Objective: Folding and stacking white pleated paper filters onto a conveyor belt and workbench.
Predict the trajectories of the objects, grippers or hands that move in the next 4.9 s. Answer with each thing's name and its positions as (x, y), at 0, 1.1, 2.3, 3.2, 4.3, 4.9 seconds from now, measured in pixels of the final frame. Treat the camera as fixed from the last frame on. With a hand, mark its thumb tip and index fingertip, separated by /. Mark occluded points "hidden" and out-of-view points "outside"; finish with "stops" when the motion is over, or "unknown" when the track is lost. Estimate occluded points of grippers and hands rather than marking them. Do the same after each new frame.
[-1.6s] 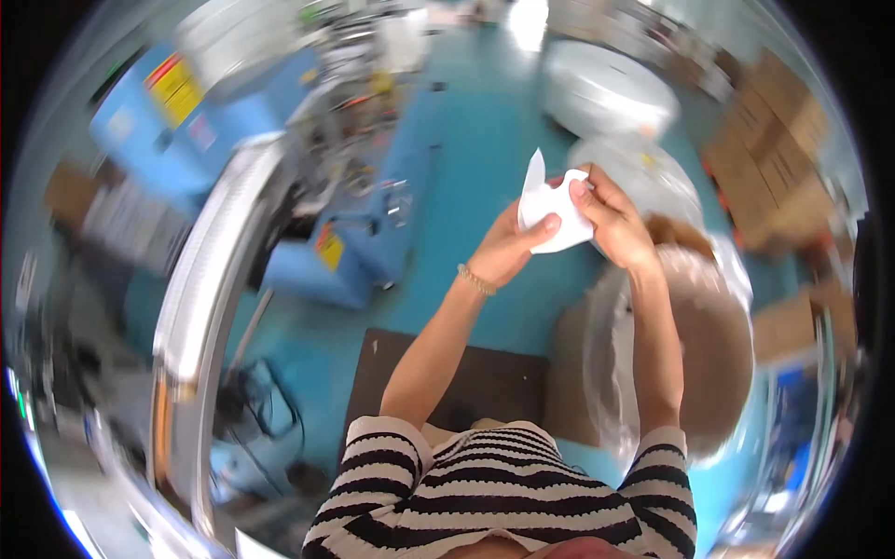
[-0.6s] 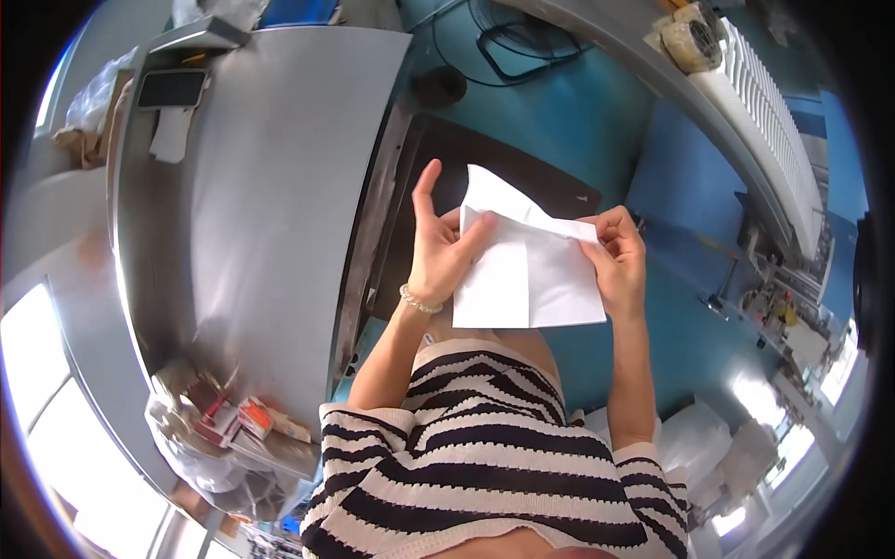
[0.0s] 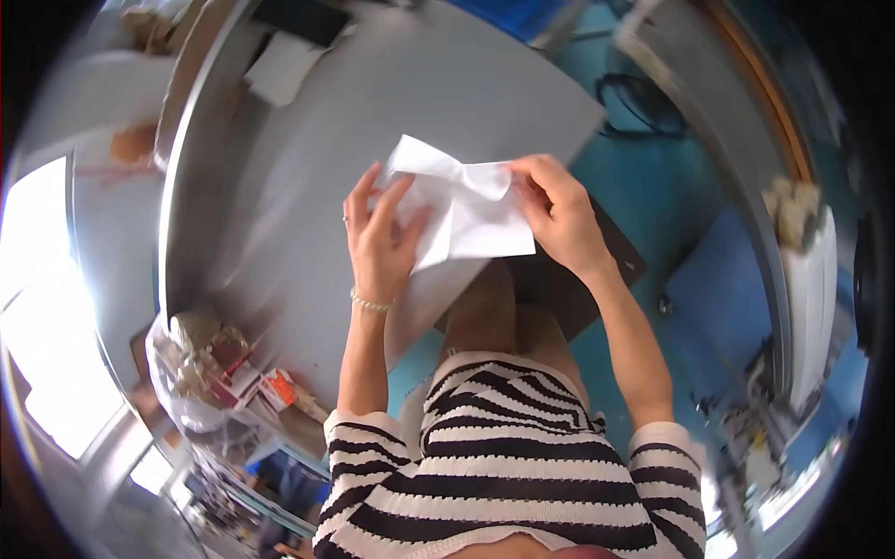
single white paper sheet: (459, 210) (416, 230) hidden hidden hidden hidden
small stack of folded white papers: hidden hidden hidden (806, 360) (795, 415) (756, 476)
left hand: (421, 221)/(409, 192) (377, 227)/(368, 216) (769, 389)/(779, 393) (794, 359)/(800, 362) (803, 404)/(796, 404) (748, 469)/(758, 461)
right hand: (528, 197)/(519, 183) (425, 278)/(431, 258) (615, 449)/(616, 450) (793, 369)/(800, 371) (795, 429)/(798, 425) (746, 492)/(757, 493)

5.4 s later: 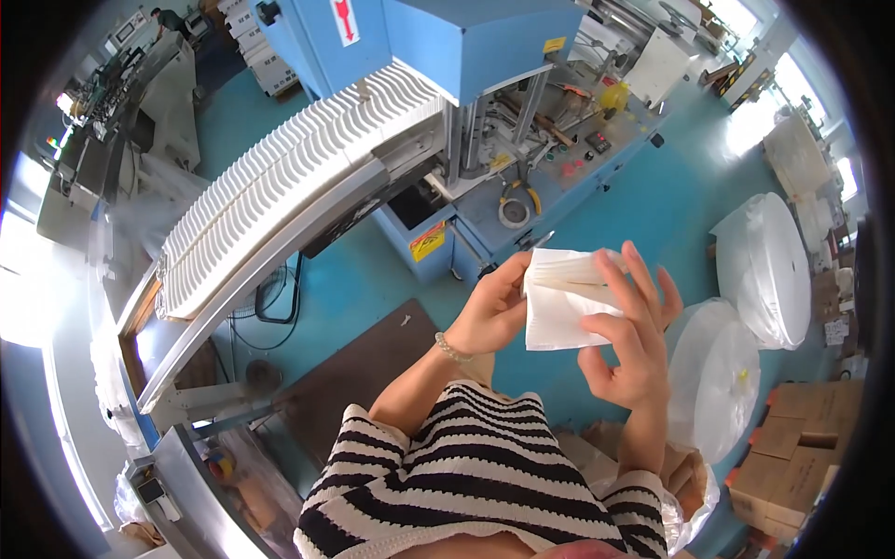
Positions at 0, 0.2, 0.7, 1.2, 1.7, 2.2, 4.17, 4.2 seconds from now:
small stack of folded white papers: (571, 299) (601, 242) (649, 114) (613, 60) (585, 34) (578, 29) (523, 363) (511, 370)
left hand: (542, 300)/(553, 261) (582, 248)/(588, 211) (639, 124)/(632, 102) (616, 71)/(604, 63) (594, 47)/(581, 40) (589, 46)/(575, 37) (548, 374)/(508, 374) (535, 382)/(496, 382)
right hand: (595, 333)/(590, 318) (625, 276)/(619, 264) (668, 126)/(667, 117) (640, 51)/(645, 43) outside outside (753, 228)/(772, 226) (754, 257)/(764, 249)

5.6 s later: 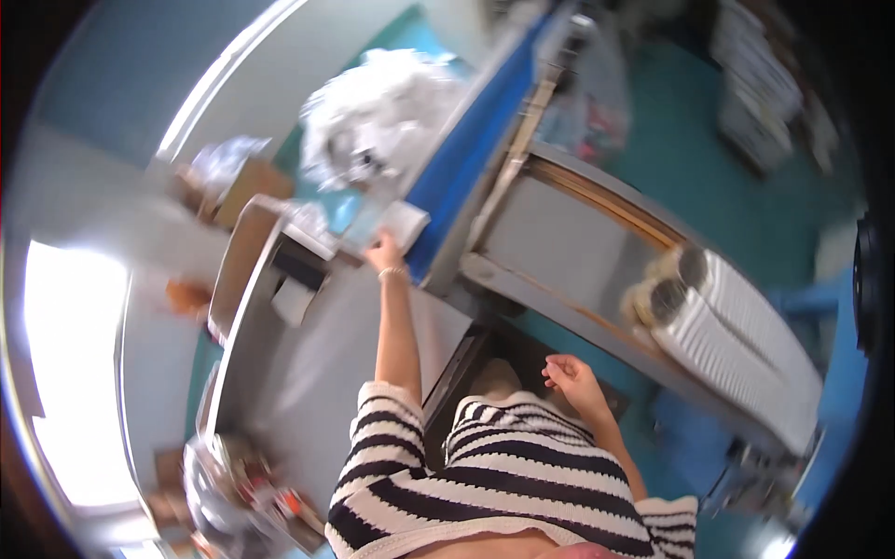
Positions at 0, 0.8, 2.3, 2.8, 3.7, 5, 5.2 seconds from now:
long row of folded white papers: (727, 370) (712, 365) (525, 297) (348, 382) (332, 374) (328, 386) (337, 369)
tape-wrapped cylindrical weight: (656, 302) (656, 302) (656, 302) (669, 311) (688, 326) (683, 260) (683, 260)
left hand: (374, 231)/(368, 233) (634, 275)/(630, 286) (430, 343)/(409, 318) (398, 457)/(393, 459) (369, 401)/(368, 395) (381, 432)/(386, 423) (387, 434)/(401, 420)
right hand: (548, 366)/(545, 362) (776, 424)/(782, 427) (626, 317)/(655, 275) (299, 325)/(278, 305) (676, 329)/(715, 315) (463, 404)/(471, 398) (409, 421)/(431, 385)

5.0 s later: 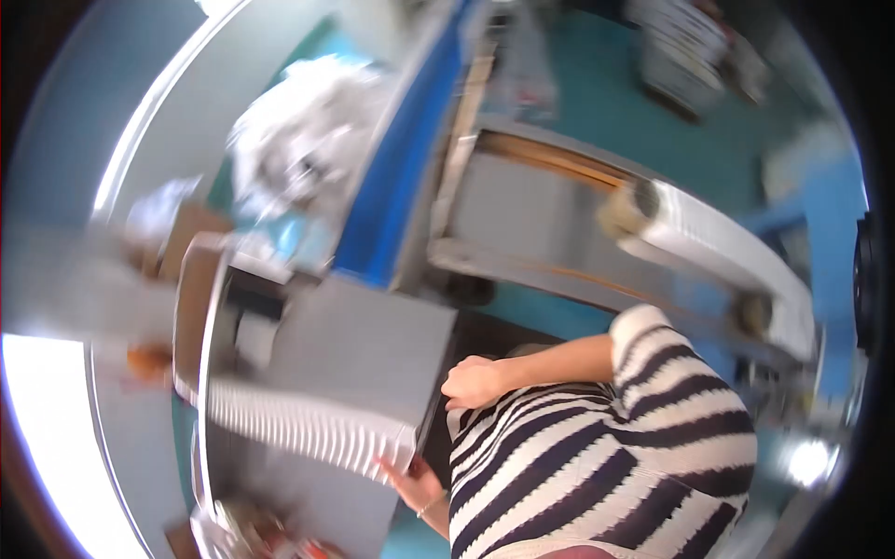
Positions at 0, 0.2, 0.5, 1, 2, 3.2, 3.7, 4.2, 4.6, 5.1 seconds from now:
long row of folded white papers: (310, 426) (308, 409) (310, 411) (328, 404) (350, 413) (355, 405) (359, 410) (358, 402) (355, 396) (347, 401)
small stack of folded white papers: hidden hidden hidden hidden hidden (248, 355) (221, 224) (221, 224) (221, 224) hidden
small stack of folded white papers: hidden hidden hidden hidden hidden hidden (384, 303) (376, 202) stops
small stack of folded white papers: hidden hidden hidden hidden hidden hidden hidden (363, 254) (373, 196) (373, 196)
left hand: (379, 458)/(381, 447) (386, 460)/(396, 440) (265, 418)/(247, 420) (256, 410)/(243, 428) (323, 494)/(322, 520) unknown
right hand: (453, 407)/(460, 398) (404, 441)/(415, 396) (405, 427)/(430, 399) (396, 374)/(409, 353) (370, 303)/(377, 299) (379, 299)/(386, 295) (387, 297)/(388, 295) (385, 273)/(390, 278) (384, 286)/(389, 282) (380, 315)/(383, 310)

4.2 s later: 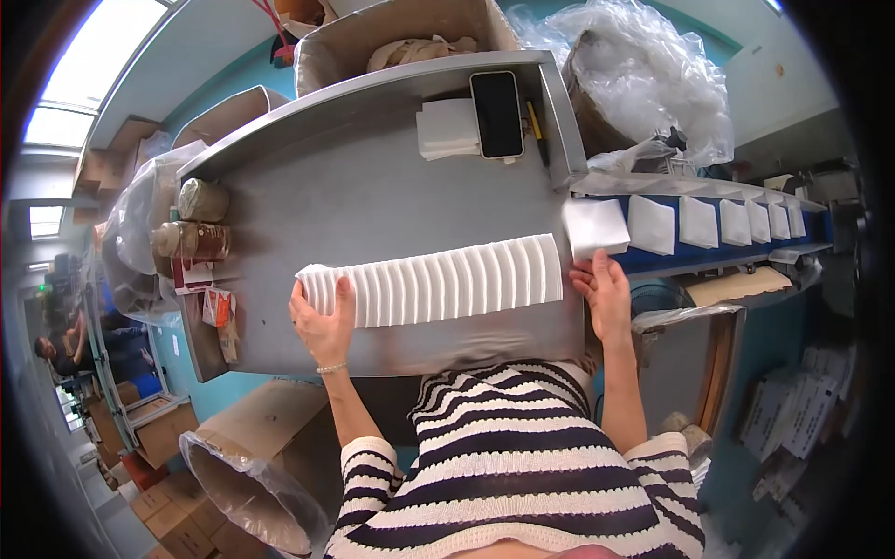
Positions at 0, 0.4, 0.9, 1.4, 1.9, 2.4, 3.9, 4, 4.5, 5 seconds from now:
long row of folded white papers: (434, 285) (443, 284) (438, 284) (439, 283) (457, 280) (466, 277) (479, 273) (488, 271) (489, 268) (502, 269)
small stack of folded white papers: (597, 228) (658, 221) (658, 221) hidden hidden hidden hidden hidden hidden hidden
small stack of folded white papers: hidden hidden (544, 268) (627, 219) (627, 219) hidden hidden hidden hidden hidden
small stack of folded white papers: hidden hidden hidden (565, 262) (656, 224) (656, 224) hidden hidden hidden hidden
small stack of folded white papers: hidden hidden hidden hidden (600, 224) (656, 219) hidden hidden hidden hidden
small stack of folded white papers: hidden hidden hidden hidden hidden hidden (572, 250) (584, 228) (700, 206) (700, 206)
small stack of folded white papers: hidden hidden hidden hidden hidden hidden hidden hidden (552, 252) (616, 221)
left hand: (344, 281)/(294, 281) (359, 283)/(304, 273) (364, 286)/(307, 274) (378, 284)/(324, 270) (389, 286)/(341, 269) (404, 290)/(360, 268) (446, 299)/(398, 259) (451, 300)/(404, 258) (471, 303)/(412, 256) (494, 303)/(427, 251)
right hand: (587, 259)/(579, 260) (575, 263)/(573, 260) (548, 275)/(546, 268) (577, 268)/(572, 265) (588, 259)/(580, 258) (560, 266)/(561, 259) (586, 260)/(576, 257) (596, 251)/(581, 250) (552, 258)/(554, 253) (556, 259)/(557, 254)

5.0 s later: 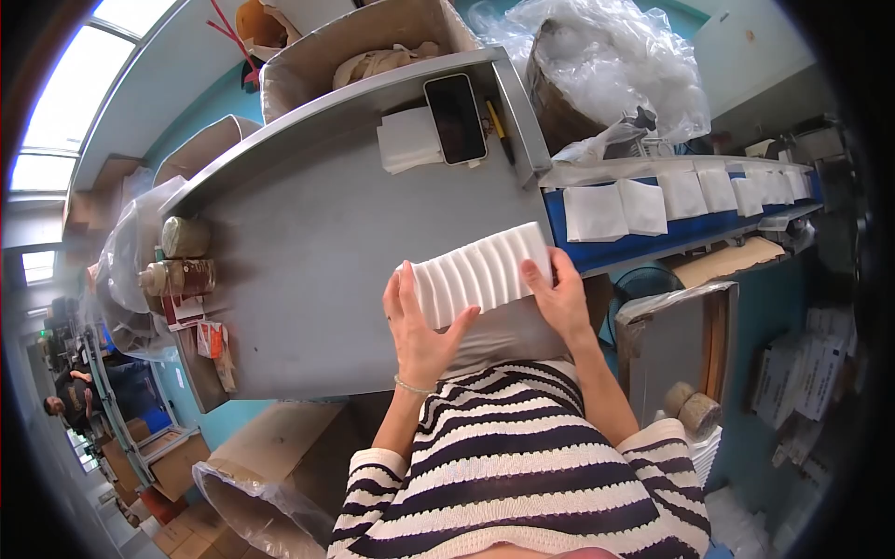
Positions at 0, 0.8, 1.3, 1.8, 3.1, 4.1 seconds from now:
long row of folded white papers: (481, 274) (475, 275) (468, 271) (419, 275) (406, 281) (476, 276)
small stack of folded white papers: hidden (563, 233) (604, 208) (604, 208) hidden hidden
small stack of folded white papers: hidden hidden (517, 270) (551, 218) hidden hidden
small stack of folded white papers: hidden hidden hidden hidden (507, 246) (637, 207)
left hand: (475, 309)/(402, 264) (490, 304)/(428, 257) (501, 297)/(436, 241) (455, 297)/(389, 255) (415, 299)/(378, 267) (469, 287)/(427, 254)
right hand: (535, 259)/(538, 252) (570, 257)/(558, 256) (515, 276)/(509, 268) (553, 250)/(538, 252) (511, 270)/(505, 266) (557, 246)/(547, 248)

